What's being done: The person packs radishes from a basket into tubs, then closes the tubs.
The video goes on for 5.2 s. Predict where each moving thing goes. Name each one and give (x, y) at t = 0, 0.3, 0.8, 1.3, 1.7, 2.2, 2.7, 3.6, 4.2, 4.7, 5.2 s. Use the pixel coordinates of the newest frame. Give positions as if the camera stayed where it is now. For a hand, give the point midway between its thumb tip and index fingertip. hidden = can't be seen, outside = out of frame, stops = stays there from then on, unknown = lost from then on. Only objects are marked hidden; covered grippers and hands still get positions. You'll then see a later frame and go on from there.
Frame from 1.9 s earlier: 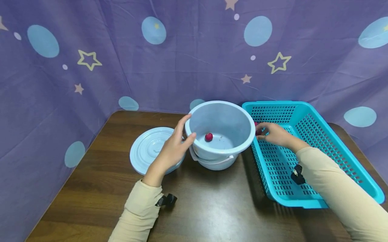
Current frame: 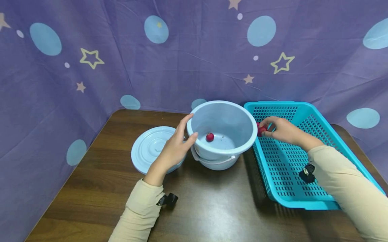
red radish: (263, 130) (266, 127) (271, 123) (265, 121) (248, 129) (231, 140) (229, 141) (226, 145) stops
right hand: (256, 131) (260, 128) (263, 123) (258, 121) (241, 130) (225, 142) (226, 139) (254, 117) (253, 127) (254, 131) (255, 134)

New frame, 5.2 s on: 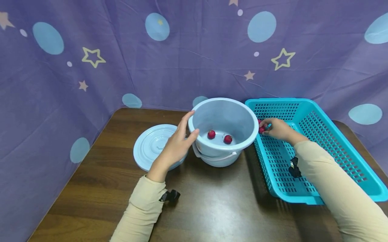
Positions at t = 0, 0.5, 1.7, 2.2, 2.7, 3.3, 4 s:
red radish: (262, 130) (262, 127) (267, 124) (242, 128) (234, 133) (235, 143) (235, 143)
right hand: (256, 131) (257, 129) (264, 125) (238, 131) (230, 136) (241, 119) (255, 116)

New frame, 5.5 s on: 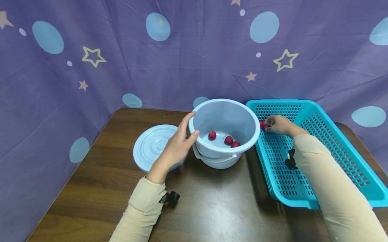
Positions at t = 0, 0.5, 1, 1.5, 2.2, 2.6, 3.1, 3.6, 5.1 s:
red radish: (266, 126) (267, 125) (270, 121) (268, 120) (249, 131) (241, 139) (207, 143) stops
right hand: (261, 127) (261, 125) (263, 120) (261, 119) (243, 132) (235, 140) (237, 135) (255, 120) (257, 121)

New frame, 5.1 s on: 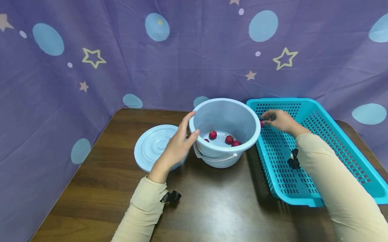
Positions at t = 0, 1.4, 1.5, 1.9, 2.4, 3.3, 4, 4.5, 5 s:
red radish: (262, 124) (263, 124) (265, 123) (271, 119) (274, 117) (257, 125) (238, 138) (238, 140) hidden
right hand: (257, 120) (257, 124) (258, 123) (264, 118) (267, 117) (253, 124) (233, 138) (232, 140) (238, 130)

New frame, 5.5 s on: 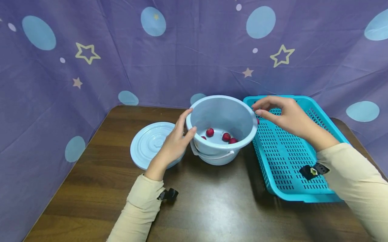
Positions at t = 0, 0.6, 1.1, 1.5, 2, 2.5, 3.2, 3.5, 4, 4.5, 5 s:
red radish: (258, 122) (258, 122) (258, 122) (259, 121) (259, 119) (260, 120) (267, 120) (268, 119) (258, 126) (242, 132) hidden
right hand: (250, 111) (254, 109) (253, 115) (251, 119) (252, 121) (253, 121) (261, 120) (262, 121) (254, 127) (237, 133) (234, 134)

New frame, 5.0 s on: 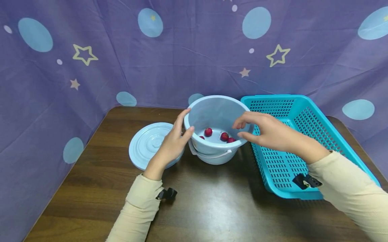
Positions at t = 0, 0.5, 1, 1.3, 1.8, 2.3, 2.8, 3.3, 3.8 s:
round light blue lid: (155, 146) (155, 146) (155, 146) (155, 146) (155, 146) (155, 146) (154, 145) (149, 146) (146, 144)
left hand: (188, 116) (186, 115) (173, 112) (161, 116) (139, 126) (131, 139) (130, 146) (125, 148) (118, 148)
right hand: (232, 133) (230, 136) (212, 148) (188, 161) (168, 160) (171, 156) (169, 151) (166, 151) (163, 148)

